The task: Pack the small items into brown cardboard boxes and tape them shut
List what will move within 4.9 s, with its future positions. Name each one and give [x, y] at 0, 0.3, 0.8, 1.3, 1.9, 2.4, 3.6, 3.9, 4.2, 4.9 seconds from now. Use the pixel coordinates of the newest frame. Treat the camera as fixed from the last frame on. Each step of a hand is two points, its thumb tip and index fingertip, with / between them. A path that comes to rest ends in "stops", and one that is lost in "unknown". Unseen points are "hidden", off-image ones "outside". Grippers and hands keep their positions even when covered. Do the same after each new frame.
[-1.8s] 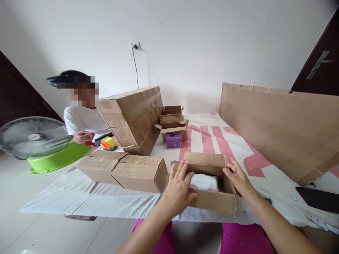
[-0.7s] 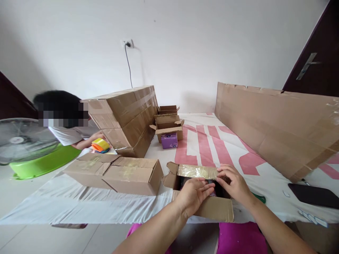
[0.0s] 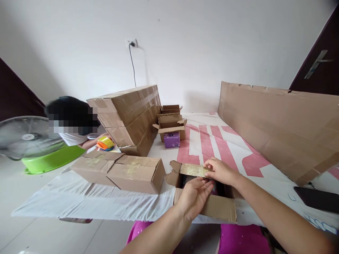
open brown cardboard box with taped flap: [206, 191] [205, 192] [205, 192] [205, 193] [206, 191] [206, 192] [205, 193] [205, 193] [204, 198] [206, 198]
left hand: [206, 182]/[204, 177] [206, 183]/[206, 176] [195, 170]/[201, 168] [194, 168]/[201, 166] [196, 171]/[197, 167] [200, 174]/[197, 165] [191, 167]/[198, 163] [192, 169]/[198, 166] [191, 171]/[198, 168] [194, 173]/[195, 166]
right hand: [208, 174]/[204, 169] [207, 175]/[203, 170] [206, 170]/[203, 170] [207, 169]/[205, 171] [214, 165]/[213, 166] [204, 169]/[204, 172] [203, 169]/[201, 168] [202, 171]/[201, 170] [207, 176]/[206, 178] [213, 175]/[210, 172]

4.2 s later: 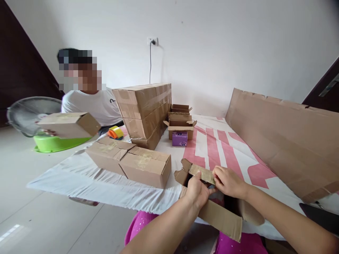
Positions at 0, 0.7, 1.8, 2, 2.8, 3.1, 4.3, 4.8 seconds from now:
left hand: [201, 171]/[207, 168] [203, 173]/[204, 167] [204, 172]/[204, 168] [204, 173]/[204, 168] [204, 172]/[204, 168] [206, 174]/[204, 171] [219, 177]/[210, 169] [220, 178]/[211, 170]
right hand: [216, 178]/[215, 180] [223, 177]/[219, 174] [228, 181]/[223, 178] [230, 181]/[228, 182] [216, 184]/[215, 182] [217, 182]/[214, 181] [217, 175]/[216, 171] [217, 174]/[216, 175]

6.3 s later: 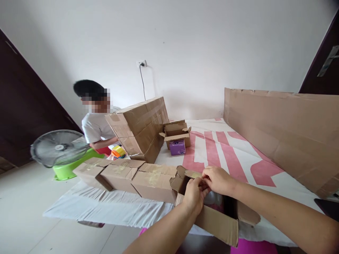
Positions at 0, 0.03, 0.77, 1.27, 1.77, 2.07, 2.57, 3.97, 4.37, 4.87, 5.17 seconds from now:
open brown cardboard box with taped flap: [210, 205] [210, 205] [209, 206] [209, 206] [216, 197] [216, 199] [213, 204] [212, 206] [213, 208] stops
green utility knife: hidden hidden [265, 213] [265, 213] [269, 194] [271, 184] [222, 218] [213, 199] [214, 204] [215, 211] [215, 219]
left hand: [204, 180]/[203, 178] [204, 180]/[204, 178] [205, 187]/[205, 175] [199, 178]/[203, 177] [204, 179]/[203, 175] [206, 182]/[204, 176] [207, 186]/[204, 180] [202, 184]/[203, 186] stops
right hand: [206, 179]/[204, 181] [206, 179]/[204, 182] [210, 173]/[208, 177] [228, 172]/[229, 174] [260, 204]/[257, 197] [269, 193]/[271, 175] [228, 234]/[224, 210] [224, 214]/[215, 191] [226, 219]/[217, 195] [228, 227]/[218, 200] [226, 235]/[216, 208]

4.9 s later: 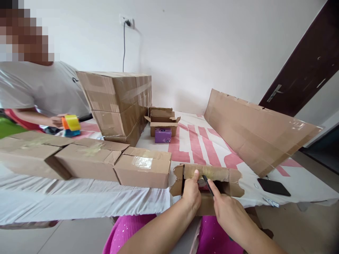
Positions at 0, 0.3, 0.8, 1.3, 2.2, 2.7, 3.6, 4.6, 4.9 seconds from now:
green utility knife: [210, 188] [210, 194] [247, 175] [244, 195] [244, 195] [244, 195] [244, 195] [249, 179] [220, 208]
left hand: [198, 168]/[199, 171] [197, 168]/[198, 169] [202, 179]/[197, 169] [203, 175]/[198, 171] [206, 173]/[200, 171] [203, 173]/[200, 170] [206, 176]/[204, 171] stops
right hand: [219, 199]/[210, 180] [218, 204]/[208, 187] [247, 179]/[250, 172] [232, 167]/[229, 165] [207, 175]/[205, 180] [208, 175]/[204, 176] [206, 174]/[205, 178] [248, 184]/[249, 181] [228, 205]/[217, 205]

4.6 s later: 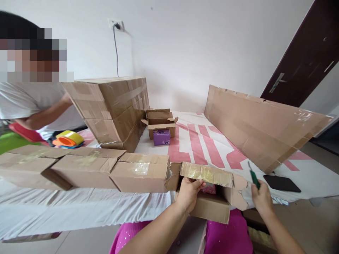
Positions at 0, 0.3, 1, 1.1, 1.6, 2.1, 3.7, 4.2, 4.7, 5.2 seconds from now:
green utility knife: [254, 177] [222, 213] [217, 214] [218, 215] [218, 195] [212, 201] [232, 176] [219, 176] stops
left hand: [207, 179]/[201, 172] [206, 177]/[201, 171] [207, 180]/[204, 174] [206, 181]/[204, 176] [196, 173]/[196, 169] [194, 176]/[192, 168] [200, 184]/[198, 176] [200, 183]/[199, 175] [202, 183]/[201, 175] [207, 185]/[204, 177]
right hand: [253, 182]/[254, 179] [229, 211]/[218, 210] [218, 206]/[210, 201] [219, 202]/[213, 194] [222, 192]/[213, 180] [219, 201]/[209, 186] [236, 174]/[235, 171] [205, 183]/[202, 187] [210, 180]/[210, 184] [217, 183]/[216, 186]

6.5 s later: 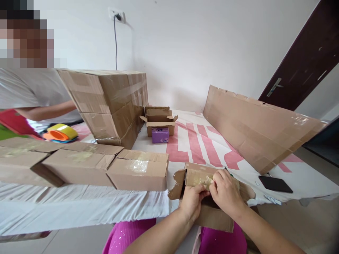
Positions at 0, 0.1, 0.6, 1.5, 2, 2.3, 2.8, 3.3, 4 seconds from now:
open brown cardboard box with taped flap: [209, 198] [209, 197] [209, 198] [209, 198] [206, 198] [207, 197] [212, 198] [209, 192] [210, 188]
left hand: [207, 187]/[206, 180] [207, 187]/[206, 180] [208, 188]/[206, 183] [207, 189]/[205, 180] [203, 186]/[200, 179] [206, 183]/[202, 177] [207, 184]/[205, 179] [202, 177]/[200, 175] [207, 173]/[203, 175]
right hand: [216, 181]/[214, 185] [216, 181]/[214, 185] [217, 182]/[215, 184] [213, 177]/[212, 179] [227, 179]/[225, 180] [216, 184]/[208, 186] [226, 185]/[221, 189] [246, 183]/[240, 185] [247, 188]/[245, 177]

